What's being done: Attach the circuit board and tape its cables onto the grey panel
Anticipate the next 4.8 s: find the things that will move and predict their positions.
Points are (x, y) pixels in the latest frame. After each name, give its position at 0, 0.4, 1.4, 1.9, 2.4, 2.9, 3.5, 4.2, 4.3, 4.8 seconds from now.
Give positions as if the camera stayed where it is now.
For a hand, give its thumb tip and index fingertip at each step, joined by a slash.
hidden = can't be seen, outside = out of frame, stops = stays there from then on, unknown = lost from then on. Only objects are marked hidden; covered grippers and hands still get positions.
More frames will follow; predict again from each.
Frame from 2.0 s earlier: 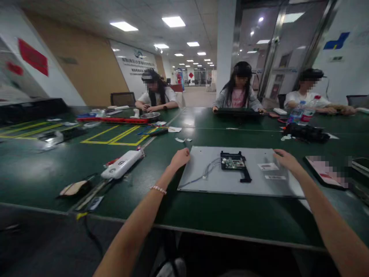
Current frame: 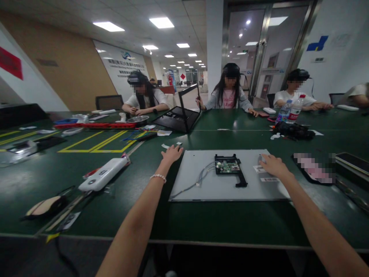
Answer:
left hand: (182, 148)/(180, 148) (190, 152)/(187, 148) (222, 180)/(221, 155) (225, 180)/(222, 156) (225, 181)/(222, 156) (222, 169)/(218, 152) (207, 151)/(214, 151) (213, 154)/(218, 155) (215, 156)/(219, 154) (218, 162)/(216, 153)
right hand: (261, 162)/(262, 156) (256, 158)/(255, 151) (240, 178)/(235, 156) (241, 177)/(237, 155) (242, 176)/(238, 154) (250, 160)/(243, 149) (263, 147)/(251, 147) (258, 150)/(248, 149) (255, 152)/(247, 150) (240, 172)/(237, 154)

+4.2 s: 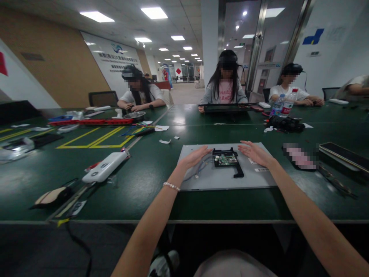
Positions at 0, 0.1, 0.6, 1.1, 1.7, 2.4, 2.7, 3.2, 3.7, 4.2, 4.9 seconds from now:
short white tape piece: (177, 138) (177, 138) (177, 138) (177, 138) (177, 138) (179, 138) (185, 134) (224, 141) (231, 145) stops
left hand: (208, 146)/(213, 147) (210, 148)/(213, 147) (212, 153)/(211, 146) (179, 144)/(177, 139) (176, 144)/(176, 143) (182, 141)/(181, 142) (185, 135)/(185, 135) (222, 141)/(225, 141) (227, 148)/(230, 149) stops
right hand: (249, 142)/(240, 141) (246, 143)/(239, 142) (232, 161)/(230, 145) (232, 163)/(231, 145) (232, 162)/(231, 145) (232, 162)/(233, 142) stops

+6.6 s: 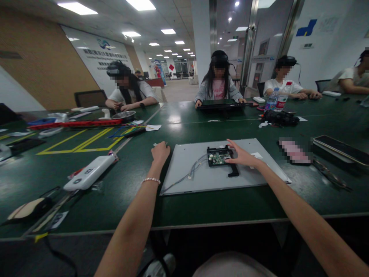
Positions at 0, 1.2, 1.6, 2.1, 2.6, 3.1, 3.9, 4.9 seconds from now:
long white tape strip: (156, 145) (200, 153) (203, 155) (193, 148) (198, 165) (198, 166) (199, 168) (191, 160)
left hand: (168, 147)/(166, 145) (198, 153)/(201, 155) (200, 156)/(202, 158) (192, 150)/(197, 150) (195, 162)/(197, 160) (196, 165)/(197, 161) (198, 167)/(197, 162) (192, 149)/(190, 148)
right hand: (227, 162)/(228, 139) (210, 158)/(204, 148) (208, 158)/(204, 154) (207, 159)/(203, 159) (205, 168)/(202, 169) (204, 170)/(201, 170) (203, 178)/(207, 179) (230, 143)/(228, 146)

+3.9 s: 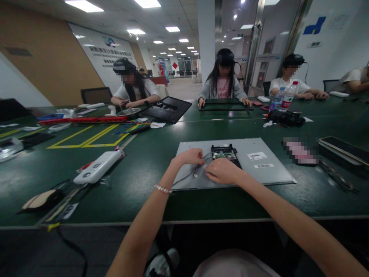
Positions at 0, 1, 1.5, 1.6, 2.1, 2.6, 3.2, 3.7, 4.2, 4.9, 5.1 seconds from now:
grey metal panel: (226, 162) (226, 162) (226, 162) (222, 163) (223, 162) (225, 161) (217, 162) (195, 163) (181, 163) (177, 163) (177, 163)
circuit board in black bracket: (224, 155) (224, 155) (224, 155) (224, 155) (224, 155) (224, 155) (224, 155) (224, 155) (224, 155) (177, 155) (175, 155)
long white tape strip: (204, 165) (196, 157) stops
left hand: (203, 164)/(202, 160) (197, 146)/(195, 145) (185, 144)/(179, 137) (185, 144)/(180, 137) (187, 145)/(179, 138) (207, 159)/(203, 148) (223, 181)/(215, 169) (205, 179)/(192, 169) (205, 180)/(193, 168) (185, 168)/(178, 154) (185, 164)/(179, 154)
right hand: (208, 175)/(211, 176) (234, 142)/(232, 144) (263, 140)/(265, 136) (264, 140)/(265, 137) (262, 142)/(263, 137) (271, 149)/(270, 144) (259, 151)/(258, 148) (239, 166)/(234, 156) (222, 179)/(216, 164) (215, 177)/(210, 165) (216, 176)/(209, 165)

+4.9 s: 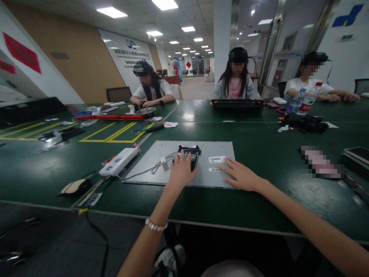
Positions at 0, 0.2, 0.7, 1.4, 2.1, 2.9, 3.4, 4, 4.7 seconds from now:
grey metal panel: (188, 164) (188, 164) (188, 164) (188, 164) (188, 164) (188, 164) (190, 165) (193, 165) (207, 168)
circuit board in black bracket: (188, 155) (186, 155) (181, 147) stops
grey cable bundle: (155, 167) (155, 167) (155, 167) (166, 151) (206, 169) stops
long white tape strip: (164, 162) (164, 162) (164, 162) (159, 148) (179, 132) (176, 137) stops
left hand: (195, 169)/(190, 154) (196, 164)/(190, 154) (192, 152)/(185, 146) (156, 150)/(157, 151) (178, 136)/(179, 136) (163, 146)/(156, 146) (160, 148)/(155, 149) (157, 145)/(155, 149) unknown

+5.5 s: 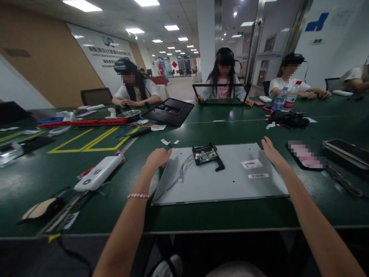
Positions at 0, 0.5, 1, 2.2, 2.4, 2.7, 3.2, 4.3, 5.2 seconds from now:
grey metal panel: (218, 173) (228, 174) (230, 174) stops
circuit board in black bracket: (206, 155) (206, 155) (206, 155) (224, 158) (229, 161) (231, 163) (233, 166) (233, 162) (236, 163)
short white tape piece: (176, 142) (176, 142) (176, 142) (176, 142) (176, 142) (176, 142) (176, 142) (177, 140) (230, 145)
left hand: (173, 151)/(169, 162) (183, 152)/(179, 164) (186, 151)/(183, 156) (216, 168)/(211, 144) (218, 171)/(215, 145) (221, 174)/(218, 147) (223, 176)/(221, 150) (175, 143)/(178, 144) (225, 149)/(226, 150)
right hand: (263, 142)/(264, 135) (265, 142)/(272, 137) (270, 144)/(273, 139) (267, 148)/(271, 141) (266, 148)/(271, 141) (254, 150)/(257, 138) (242, 170)/(238, 147) stops

